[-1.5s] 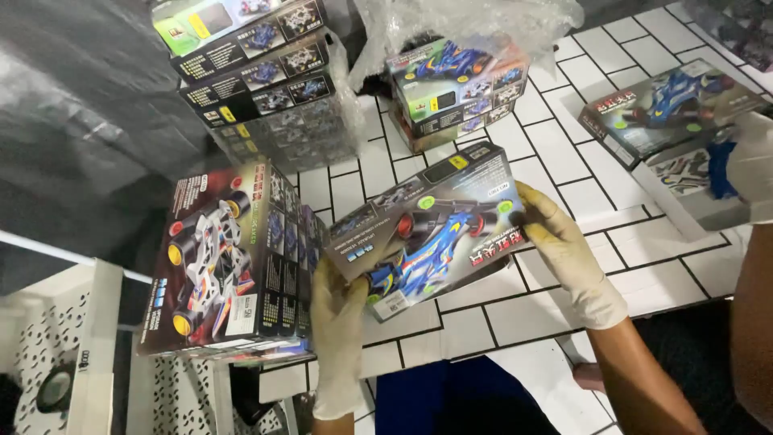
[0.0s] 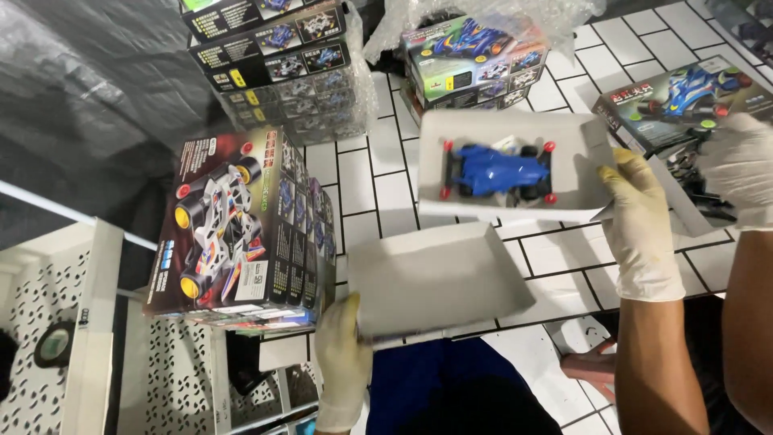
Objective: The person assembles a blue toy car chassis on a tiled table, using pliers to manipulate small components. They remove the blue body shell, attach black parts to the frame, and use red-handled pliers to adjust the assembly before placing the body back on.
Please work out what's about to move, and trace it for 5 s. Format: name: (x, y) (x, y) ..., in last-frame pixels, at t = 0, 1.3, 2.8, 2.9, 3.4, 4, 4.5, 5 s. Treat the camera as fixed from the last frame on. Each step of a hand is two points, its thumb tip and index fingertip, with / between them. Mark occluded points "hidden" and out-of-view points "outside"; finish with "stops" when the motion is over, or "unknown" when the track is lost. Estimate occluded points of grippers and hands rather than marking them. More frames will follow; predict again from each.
printed toy car box lid: (437, 280) (384, 247) (406, 283) (412, 282) (437, 265) stops
white cardboard box tray: (517, 166) (485, 216) (451, 208) (432, 200) (424, 187) (419, 184) (417, 178) (417, 178)
blue toy car body shell: (498, 170) (453, 230) (441, 228) (432, 220) (427, 207) (423, 201) (428, 195) (435, 190)
black toy car chassis: (500, 176) (455, 235) (442, 233) (432, 223) (428, 211) (423, 203) (425, 191) (429, 186)
colorful sticker sheet: (507, 147) (496, 229) (450, 198) (438, 186) (428, 176) (407, 159) stops
left hand: (357, 327)/(355, 296) (407, 293)/(375, 258) (433, 318)/(412, 313) (450, 325)/(434, 308) (402, 276)/(398, 258) (384, 211)/(374, 196) (420, 161)/(405, 127) (426, 180)/(410, 141)
right hand: (602, 171)/(611, 154) (565, 194)/(563, 178) (500, 181)/(527, 146) (488, 178)/(523, 138) (471, 191)/(470, 148) (435, 161)/(430, 156) (431, 156)/(439, 154) (438, 141)/(437, 145)

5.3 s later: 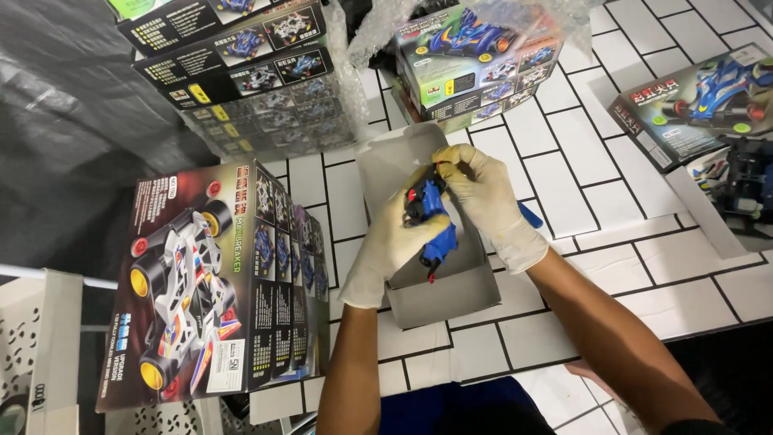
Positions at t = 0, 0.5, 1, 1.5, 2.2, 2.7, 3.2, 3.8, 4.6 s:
blue toy car body shell: (436, 225) (419, 224) (424, 230) (416, 234) (414, 236) (411, 223) (426, 243) (428, 230) (414, 220)
black toy car chassis: (429, 219) (413, 221) (418, 229) (410, 231) (410, 233) (407, 223) (420, 228) (425, 228) (408, 217)
left hand: (452, 217)/(440, 188) (436, 207)/(424, 160) (435, 217)/(436, 171) (429, 218)/(432, 208) (425, 208)/(431, 206) (413, 197)/(419, 199) (447, 201)/(425, 166) (444, 214)/(430, 173) (413, 202)/(393, 161)
right hand: (438, 162)/(439, 163) (434, 163)/(443, 181) (436, 170)/(441, 182) (438, 178)/(448, 186) (437, 186)/(442, 181) (439, 182)/(439, 182) (430, 176)/(436, 190) (429, 184)/(433, 180) (429, 175)/(433, 167)

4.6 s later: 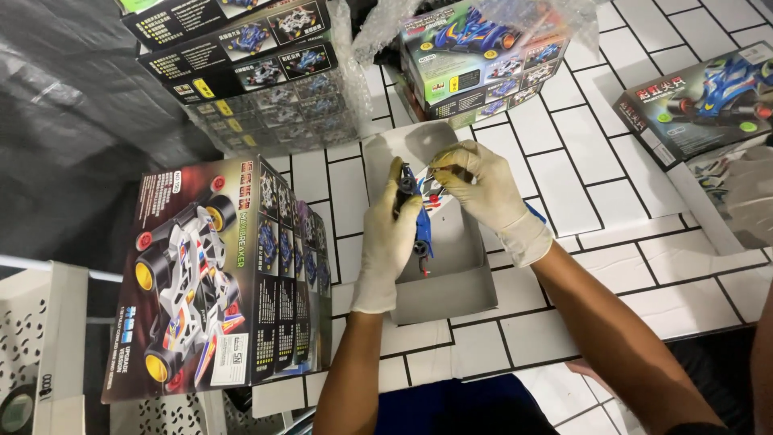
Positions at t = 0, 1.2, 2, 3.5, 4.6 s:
blue toy car body shell: (418, 217) (386, 183) (377, 186) (376, 195) (374, 195)
black toy car chassis: (412, 215) (379, 190) (373, 193) (372, 201) (370, 202)
left hand: (416, 200)/(397, 158) (367, 189)/(353, 170) (354, 192)/(344, 173) (354, 186)/(355, 179) (356, 182)/(347, 172)
right hand: (433, 173)/(437, 165) (423, 188)/(429, 191) (434, 173)/(441, 178) (425, 201)/(431, 200) (420, 204)/(434, 202)

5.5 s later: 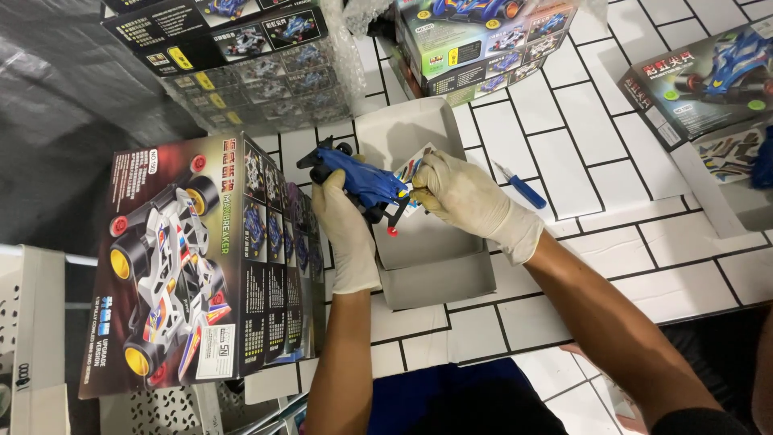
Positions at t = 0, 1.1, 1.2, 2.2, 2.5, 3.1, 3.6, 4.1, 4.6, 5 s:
blue toy car body shell: (366, 180) (357, 169) (357, 167) (358, 167) (361, 165) (358, 163) (359, 162) (371, 169) (379, 168) (401, 135)
black toy car chassis: (360, 186) (353, 175) (353, 175) (355, 174) (356, 173) (354, 171) (354, 171) (366, 176) (372, 178) (353, 174)
left hand: (343, 165)/(342, 156) (348, 167)/(320, 151) (353, 167)/(323, 150) (347, 170)/(315, 152) (354, 168)/(320, 150) (351, 169)/(313, 149) (355, 168)/(316, 154) (349, 171)/(337, 156) (352, 169)/(347, 158) (339, 175)/(332, 164)
right hand: (417, 189)/(425, 188) (410, 189)/(421, 180) (402, 190)/(416, 188) (404, 203)/(418, 190) (403, 197)/(420, 192) (406, 191)/(422, 186) (407, 180)/(419, 174) (394, 205)/(406, 160) (401, 193)/(416, 168) (420, 164)/(442, 144)

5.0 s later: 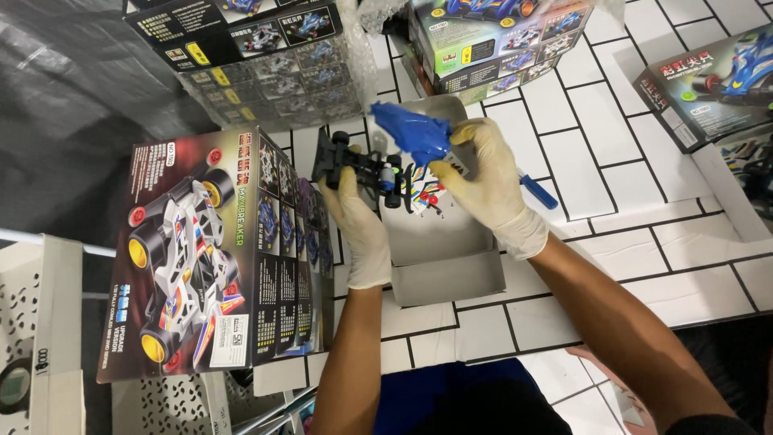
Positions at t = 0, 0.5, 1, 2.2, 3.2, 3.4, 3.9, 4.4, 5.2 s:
blue toy car body shell: (414, 132) (410, 153) (408, 143) stops
black toy car chassis: (365, 170) (374, 177) (409, 155) (435, 155) (422, 161) (419, 160) (420, 157) (440, 182) (412, 148)
small silver motor: (388, 179) (396, 191) (424, 172) (427, 200) (426, 197) (419, 192) (414, 191) (435, 215) (423, 165)
left hand: (351, 171)/(344, 160) (344, 172)/(346, 153) (403, 169)/(384, 140) (416, 182)/(414, 155) (415, 179)/(410, 150) (411, 179)/(417, 148) (403, 178)/(407, 153) (412, 169)/(410, 151) (426, 168)/(422, 166)
right hand: (431, 162)/(454, 142) (421, 182)/(436, 174) (410, 201)/(422, 150) (429, 169)/(435, 174) (435, 167)/(438, 163) (447, 154)/(449, 152) (445, 153)/(444, 144) (433, 158)/(447, 150) (429, 159)/(451, 154)

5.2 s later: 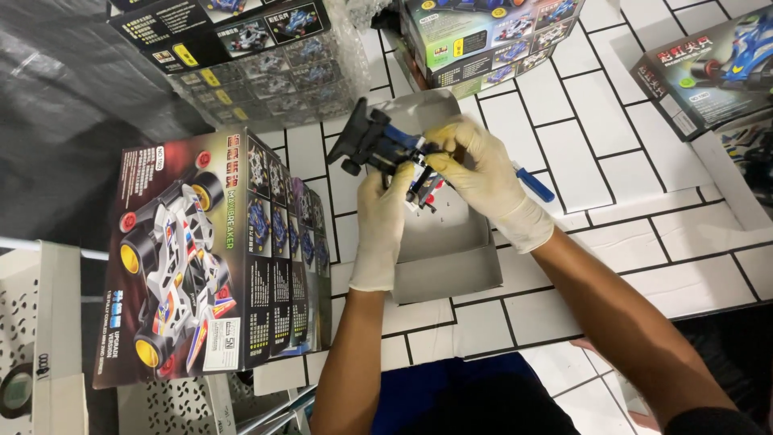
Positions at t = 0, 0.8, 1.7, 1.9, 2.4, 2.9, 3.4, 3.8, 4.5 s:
black toy car chassis: (386, 152) (393, 161) (419, 173) (436, 202) stops
small silver motor: (417, 162) (416, 167) hidden hidden (432, 157) (425, 169) (415, 189) hidden hidden
left hand: (420, 166)/(416, 163) (404, 157)/(392, 145) (430, 172)/(419, 163) (424, 168)/(420, 170) (432, 172)/(423, 161) (438, 178)/(428, 167) (444, 184)/(436, 181) (440, 187)/(444, 179) (454, 233)/(448, 243)
right hand: (423, 156)/(444, 150) (412, 182)/(423, 150) (443, 131)/(469, 127) (435, 141)/(458, 133) (422, 168)/(445, 148) (438, 155)/(436, 161) (433, 160)/(439, 189) (441, 157)/(446, 197) (448, 198)/(470, 232)

